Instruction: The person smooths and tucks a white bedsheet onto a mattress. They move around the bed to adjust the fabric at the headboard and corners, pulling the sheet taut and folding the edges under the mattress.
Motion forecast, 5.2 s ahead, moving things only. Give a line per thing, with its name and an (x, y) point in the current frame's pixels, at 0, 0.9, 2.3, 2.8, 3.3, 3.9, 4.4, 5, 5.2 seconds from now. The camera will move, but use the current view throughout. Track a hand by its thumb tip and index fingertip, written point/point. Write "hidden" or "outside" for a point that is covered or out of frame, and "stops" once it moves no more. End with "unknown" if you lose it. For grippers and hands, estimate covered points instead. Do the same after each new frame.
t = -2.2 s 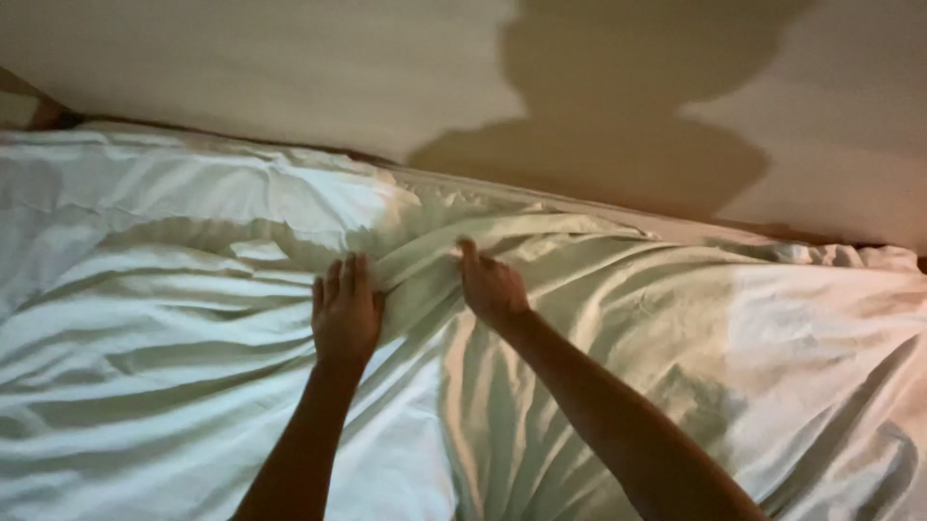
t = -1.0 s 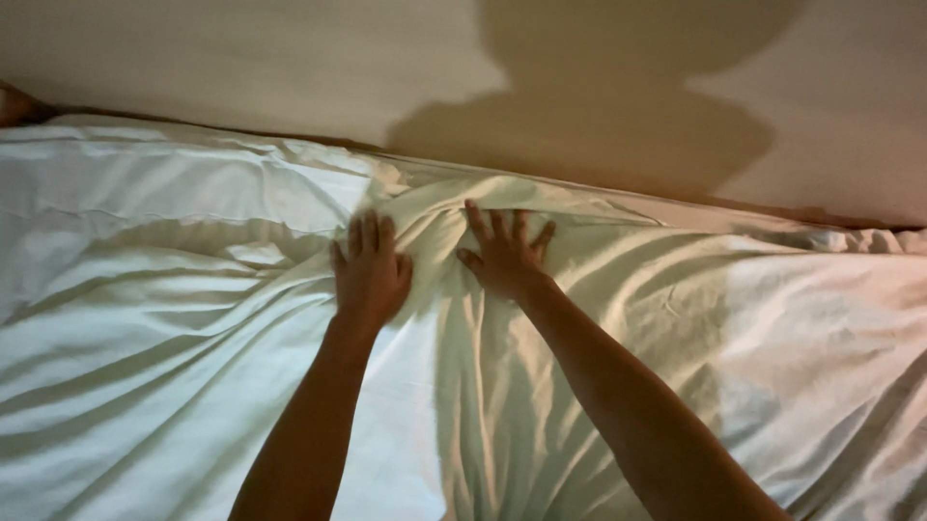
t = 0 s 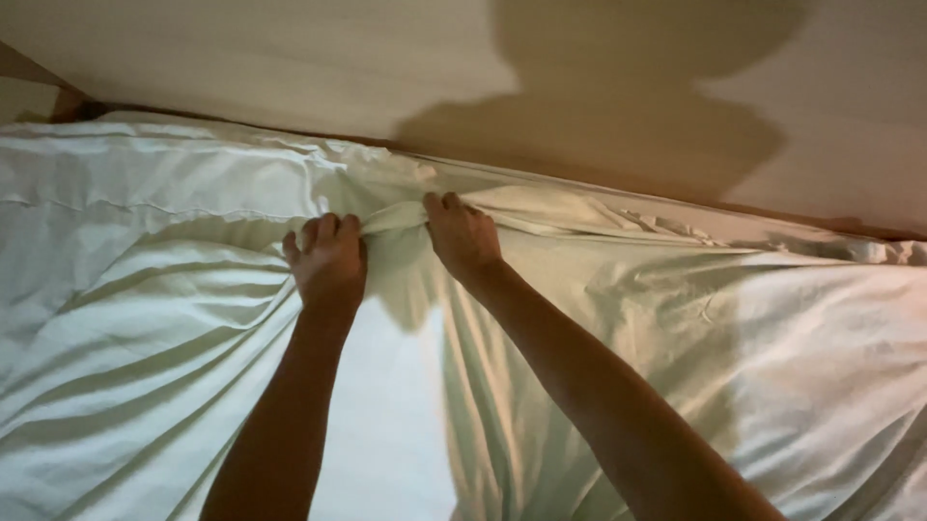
white bedsheet: (449, 355) (401, 389) (401, 389) (401, 389) (401, 389) (401, 389) (278, 390) (246, 369) (233, 366)
left hand: (361, 243)/(355, 231) (388, 380)/(350, 318) (298, 518)/(212, 406) outside (118, 450)/(2, 388) (269, 295)/(227, 271) (287, 295)/(263, 268) (237, 246)/(226, 213) (223, 220)/(218, 209)
right hand: (428, 222)/(434, 208) (458, 339)/(470, 274) (389, 450)/(421, 337) (212, 427)/(258, 312) (242, 350)/(234, 256) (300, 276)/(287, 223) (304, 254)/(310, 244) (274, 256)/(279, 235) (258, 207)/(252, 182)

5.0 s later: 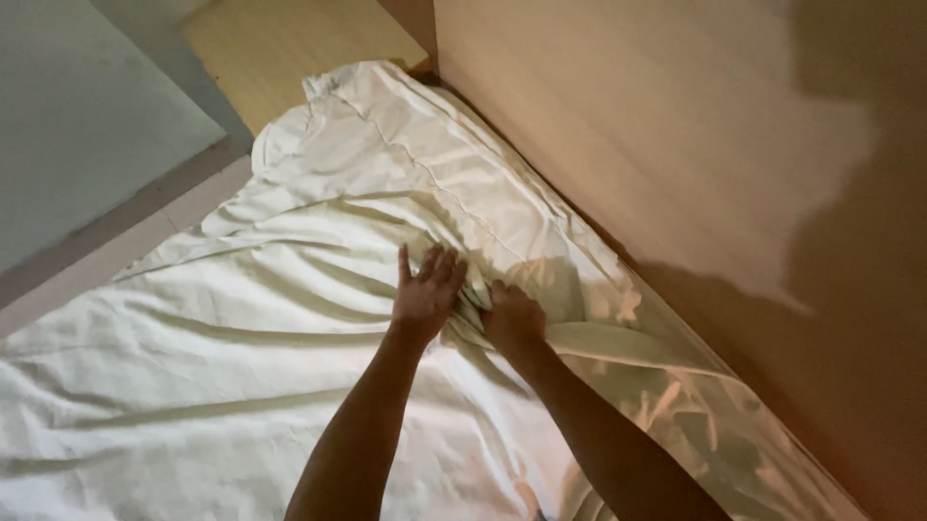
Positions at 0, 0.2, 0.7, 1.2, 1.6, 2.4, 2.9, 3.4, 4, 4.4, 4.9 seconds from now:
white bedsheet: (355, 347) (345, 326) (354, 315) (337, 342) (337, 394) (337, 394) (337, 394) (337, 394) (337, 394) (354, 373) (348, 362)
left hand: (453, 284)/(465, 249) (451, 245)/(451, 229) (480, 274)/(478, 233) (495, 315)/(478, 271) (448, 422)/(419, 366) outside/(406, 448) (324, 406)/(287, 316) (238, 295)/(219, 222) (366, 258)/(361, 229) (413, 278)/(397, 233) (394, 246)/(383, 224)
right hand: (478, 312)/(493, 291) (492, 255)/(502, 226) (497, 267)/(511, 239) (501, 301)/(521, 258) (503, 372)/(515, 313) (559, 480)/(581, 382) (445, 387)/(478, 304) (382, 280)/(399, 212) (446, 248)/(438, 205) (437, 281)/(433, 240) (441, 237)/(432, 206)

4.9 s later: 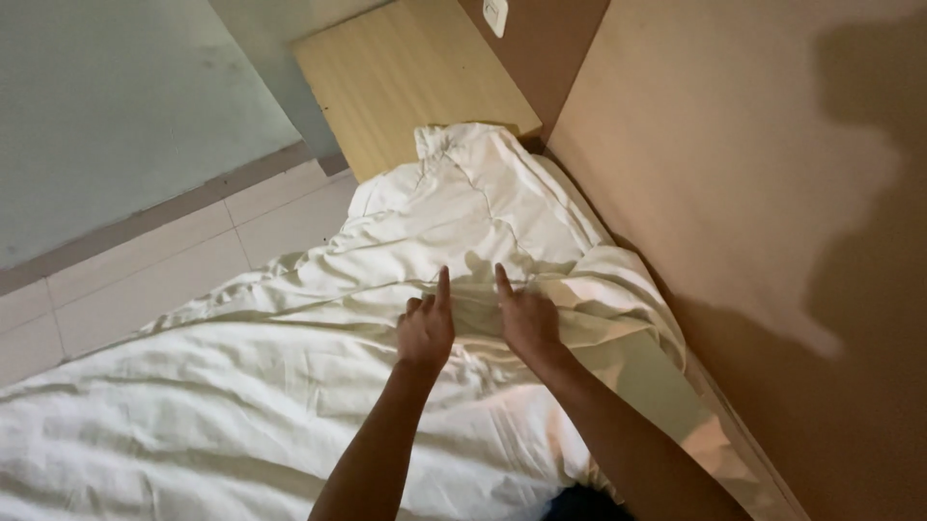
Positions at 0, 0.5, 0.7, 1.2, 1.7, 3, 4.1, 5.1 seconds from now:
white bedsheet: (362, 391) (342, 379) (328, 381) (342, 379) (376, 366) (492, 285) stops
left hand: (452, 309)/(441, 275) (433, 290)/(431, 281) (427, 263)/(432, 253) (464, 322)/(458, 276) (511, 373)/(528, 337) (456, 281)/(456, 224) (467, 208)/(485, 159) (616, 300)/(635, 255)
right hand: (511, 310)/(505, 267) (495, 296)/(504, 281) (493, 286)/(502, 272) (475, 311)/(503, 272) (524, 379)/(542, 339) (513, 286)/(536, 247) (512, 241)/(558, 221) (673, 356)/(719, 335)

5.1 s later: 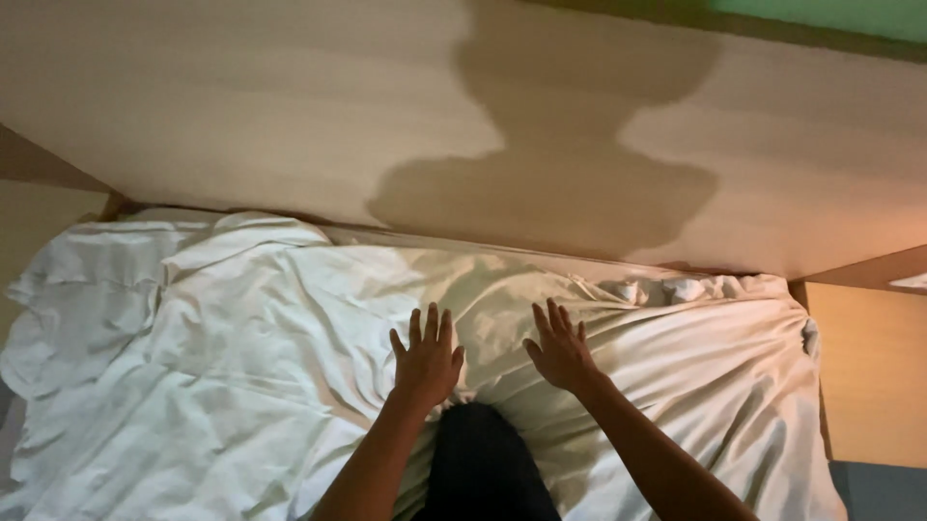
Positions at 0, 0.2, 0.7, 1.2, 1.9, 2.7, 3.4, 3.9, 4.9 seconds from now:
white bedsheet: (384, 384) (384, 384) (384, 384) (384, 384) (384, 384) (497, 337) (497, 333) (474, 334) outside
left hand: (459, 352)/(443, 312) (468, 347)/(450, 308) (516, 352)/(502, 310) (543, 406)/(534, 358) (533, 332)/(522, 299) (504, 248)/(504, 243) (512, 255)/(501, 228) (552, 298)/(545, 266) (531, 309)/(503, 274)
right hand: (526, 344)/(537, 304) (534, 340)/(542, 301) (583, 350)/(600, 309) (615, 410)/(642, 366) (581, 320)/(589, 295) (562, 235)/(569, 228) (543, 253)/(555, 219) (598, 298)/(603, 268) (572, 301)/(574, 265)

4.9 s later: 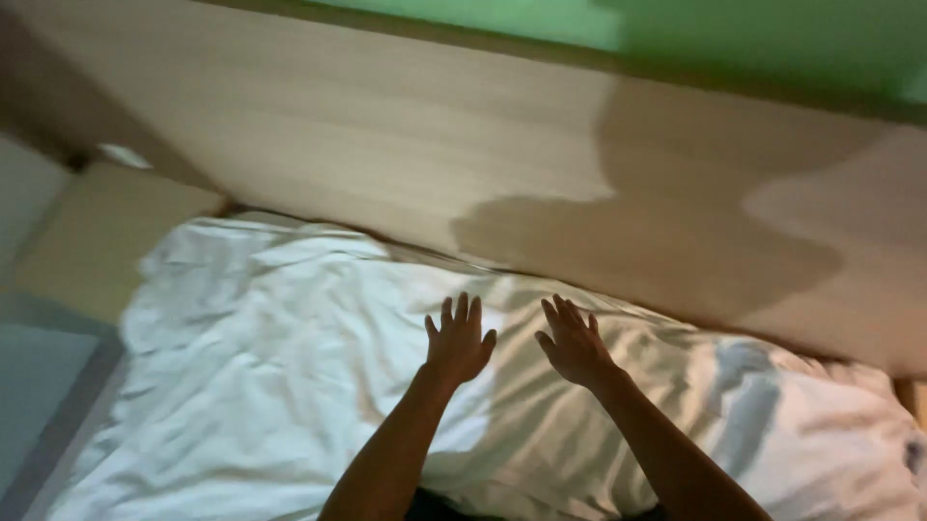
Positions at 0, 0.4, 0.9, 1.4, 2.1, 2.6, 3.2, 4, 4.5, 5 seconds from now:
left hand: (492, 336)/(473, 300) (420, 377)/(396, 336) (348, 367)/(318, 331) (369, 292)/(327, 270) (190, 276)/(143, 269) (8, 313)/outside outside outside outside outside
right hand: (538, 334)/(548, 299) (475, 360)/(481, 321) (401, 327)/(402, 289) (395, 275)/(383, 244) (229, 248)/(213, 224) (69, 259)/(59, 230) outside outside outside outside

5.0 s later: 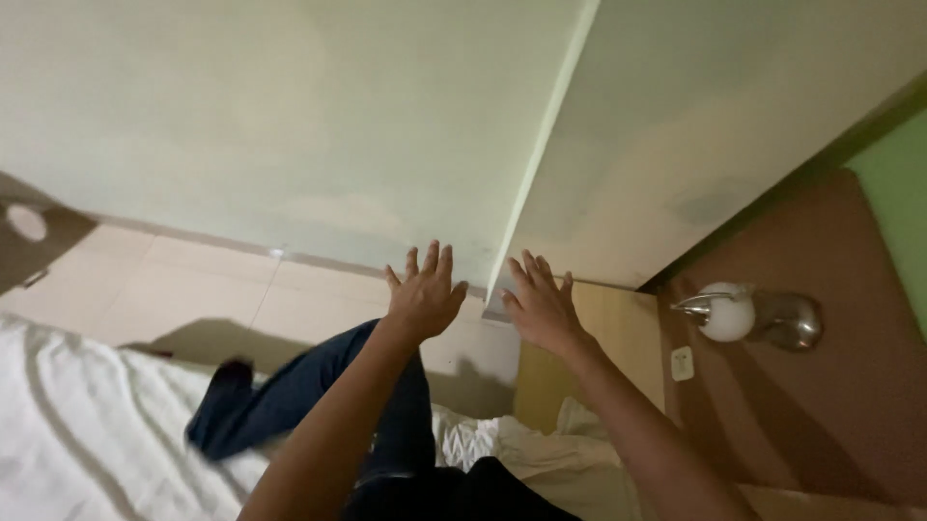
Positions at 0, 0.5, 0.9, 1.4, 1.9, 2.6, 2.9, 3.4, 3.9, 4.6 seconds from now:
left hand: (464, 286)/(445, 248) (475, 280)/(468, 242) (491, 278)/(502, 244) (516, 304)/(544, 281) (537, 365)/(576, 347) (534, 498)/(589, 490) (560, 507)/(618, 502) (606, 472)/(665, 475) (605, 440)/(661, 449) (584, 434)/(636, 444)
right hand: (503, 293)/(514, 261) (506, 293)/(528, 269) (522, 291)/(553, 279) (548, 344)/(586, 350) (558, 408)/(598, 425) outside outside outside (593, 514)/outside (573, 487)/outside

